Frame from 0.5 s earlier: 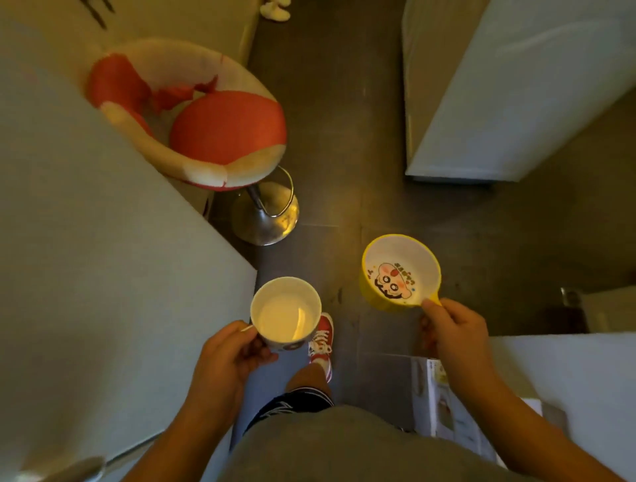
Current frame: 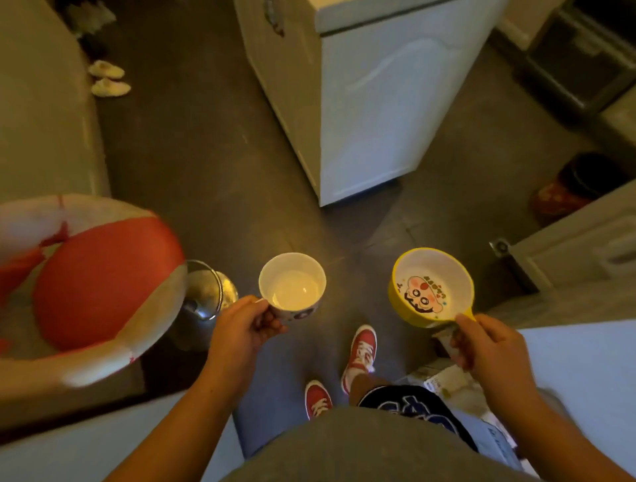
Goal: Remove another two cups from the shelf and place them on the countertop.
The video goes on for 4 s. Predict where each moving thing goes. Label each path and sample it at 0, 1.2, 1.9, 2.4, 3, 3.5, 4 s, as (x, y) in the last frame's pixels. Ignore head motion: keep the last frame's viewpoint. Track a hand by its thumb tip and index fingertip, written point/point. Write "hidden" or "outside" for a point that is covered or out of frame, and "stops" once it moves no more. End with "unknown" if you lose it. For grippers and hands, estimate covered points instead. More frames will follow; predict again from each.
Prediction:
white ceramic cup with handle: (292, 284) (469, 56) (619, 2) outside outside outside outside
yellow cartoon cup with handle: (431, 287) (554, 90) outside outside outside outside outside
left hand: (261, 301)/(269, 312) (445, 60)/(449, 56) (595, 2)/outside outside outside outside outside
right hand: (459, 316)/(453, 339) (563, 108)/(554, 111) outside outside outside outside outside

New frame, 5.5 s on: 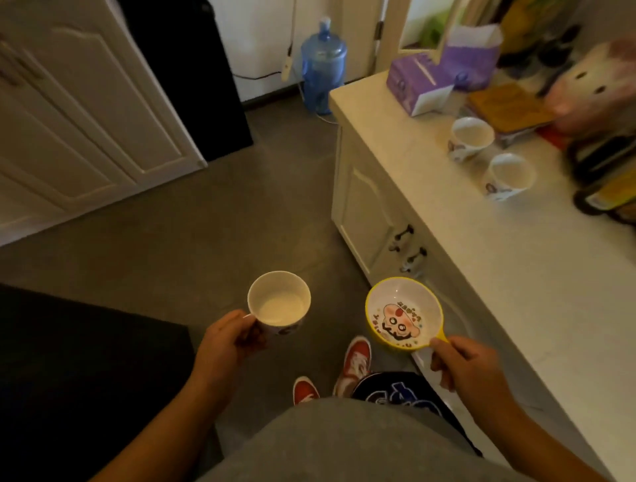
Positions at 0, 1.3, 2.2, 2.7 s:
white ceramic cup with handle: (279, 301) (410, 142) (432, 155) (427, 156)
yellow cartoon cup with handle: (404, 313) (455, 199) (463, 195) (465, 194)
left hand: (249, 316)/(262, 328) (389, 135)/(383, 131) (416, 137)/(399, 159) (405, 153)/(397, 163)
right hand: (433, 339)/(431, 363) (457, 221)/(447, 224) (464, 218)/(453, 220) (469, 217)/(457, 220)

